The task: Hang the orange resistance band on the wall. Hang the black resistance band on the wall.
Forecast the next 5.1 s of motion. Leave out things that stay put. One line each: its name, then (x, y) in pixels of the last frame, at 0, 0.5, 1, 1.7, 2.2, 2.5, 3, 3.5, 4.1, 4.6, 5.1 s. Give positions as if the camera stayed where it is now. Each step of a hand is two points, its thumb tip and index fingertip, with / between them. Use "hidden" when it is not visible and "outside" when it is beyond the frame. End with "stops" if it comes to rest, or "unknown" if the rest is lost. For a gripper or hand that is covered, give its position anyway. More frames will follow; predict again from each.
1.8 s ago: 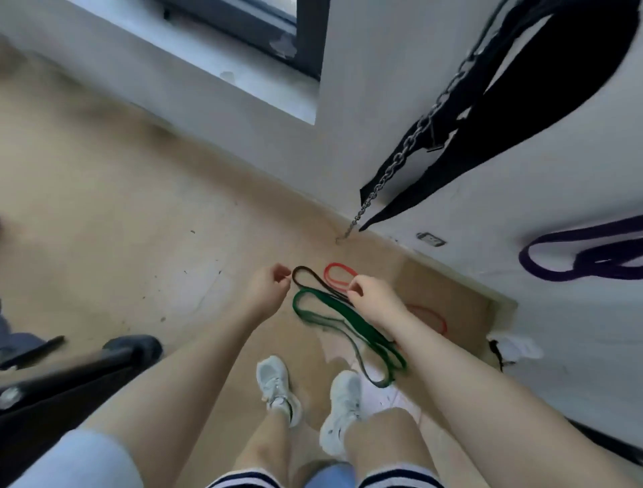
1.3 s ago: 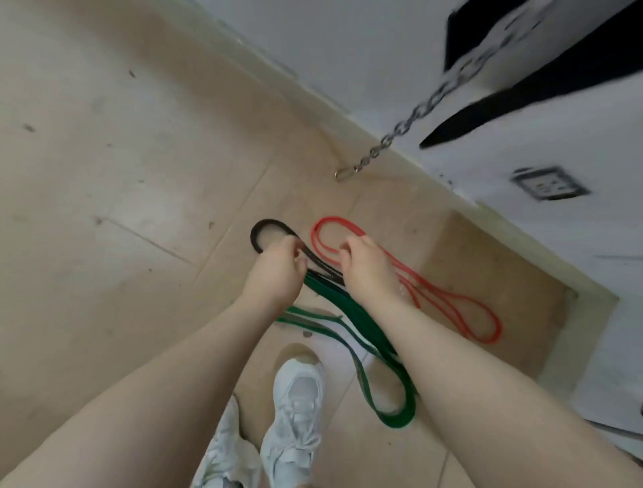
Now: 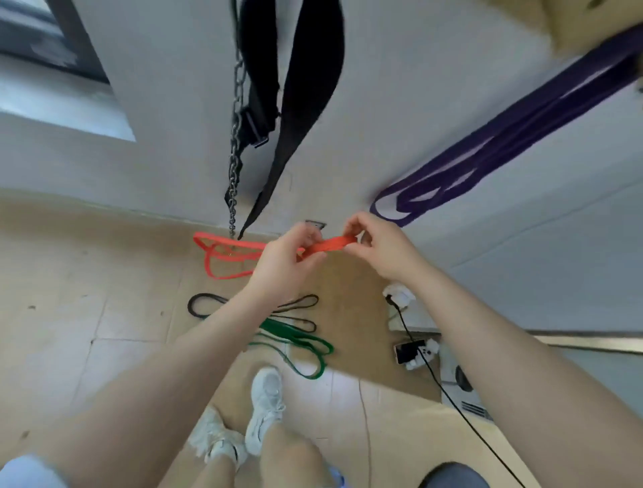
orange resistance band: (256, 251) (495, 258) outside outside outside outside stops
black resistance band: (281, 309) (281, 309) (281, 309) (281, 309) (281, 309) (281, 309) (281, 309) (281, 309) (210, 304) (240, 270) (367, 216)
left hand: (323, 254)/(321, 241) (555, 108)/(580, 81) unknown
right hand: (341, 245)/(341, 235) (569, 130)/(611, 105) unknown

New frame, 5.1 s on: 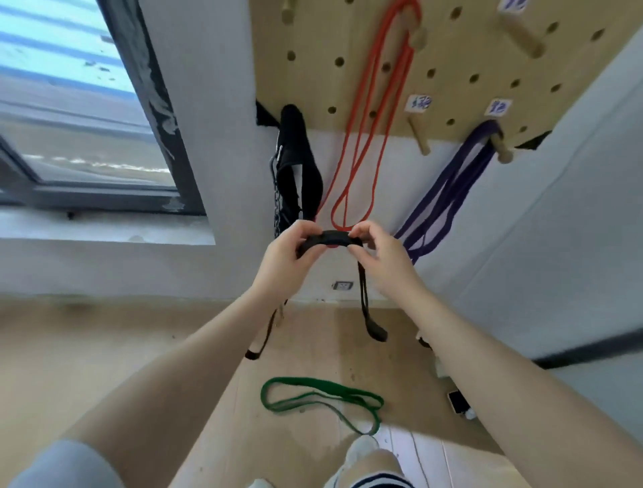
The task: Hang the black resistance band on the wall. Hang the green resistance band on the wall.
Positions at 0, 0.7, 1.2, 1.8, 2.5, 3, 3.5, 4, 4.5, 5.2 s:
black resistance band: (337, 239) (442, 198) (454, 146) (464, 108) stops
green resistance band: (323, 395) (323, 395) (323, 395) (323, 395) (323, 395) (308, 401) (312, 400) (294, 351) (313, 262) (415, 178)
left hand: (323, 244)/(325, 234) (503, 118)/(505, 103) (525, 15)/(529, 3) (486, 67)/(477, 48) (227, 351)/(228, 346) (249, 395)/(247, 392) (268, 389)/(264, 386) (281, 353)/(273, 340) (311, 243)/(306, 218) (430, 117)/(432, 102)
right hand: (346, 243)/(346, 236) (525, 110)/(523, 98) (547, 9)/outside (539, 42)/(545, 42) (262, 314)/(266, 315) (270, 375)/(270, 372) (276, 372)/(276, 370) (300, 339)/(300, 328) (325, 245)/(328, 215) (449, 108)/(458, 101)

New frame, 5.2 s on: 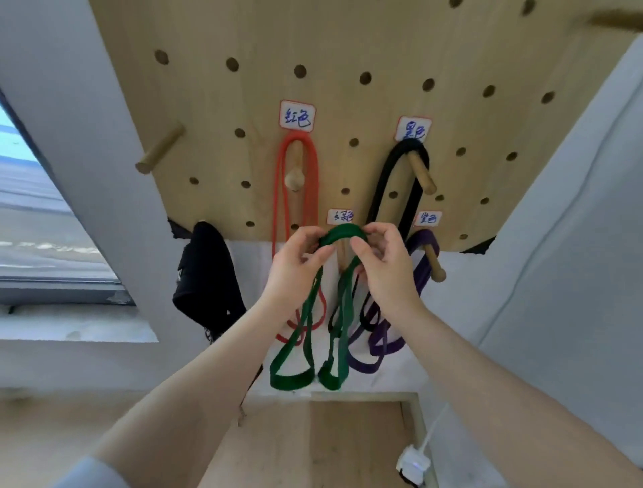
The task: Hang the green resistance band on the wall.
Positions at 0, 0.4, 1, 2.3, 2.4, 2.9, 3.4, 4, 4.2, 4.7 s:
orange resistance band: (296, 216) (296, 216) (296, 216) (296, 216) (290, 235) (282, 246) (290, 230) stops
black resistance band: (392, 206) (392, 206) (392, 206) (392, 206) (392, 206) (392, 206) (392, 206) (389, 232) (385, 230) (378, 233)
green resistance band: (332, 302) (339, 301) (330, 282) (329, 280) (331, 277) (332, 284) (327, 282) (333, 270) stops
left hand: (331, 245)/(332, 231) (333, 245)/(331, 237) (318, 284)/(315, 273) (299, 316)/(306, 291) (305, 314)/(308, 295) (279, 326)/(291, 312) (298, 321)/(306, 308) (364, 315)/(382, 295) (368, 306)/(380, 284) (364, 311)/(365, 282)
right hand: (351, 238)/(360, 230) (352, 243)/(352, 235) (345, 276)/(356, 256) (321, 312)/(323, 317) (308, 299)/(317, 300) (328, 298)/(333, 304) (325, 312)/(323, 306) (385, 310)/(389, 304) (382, 315)/(375, 306) (396, 300)/(398, 313)

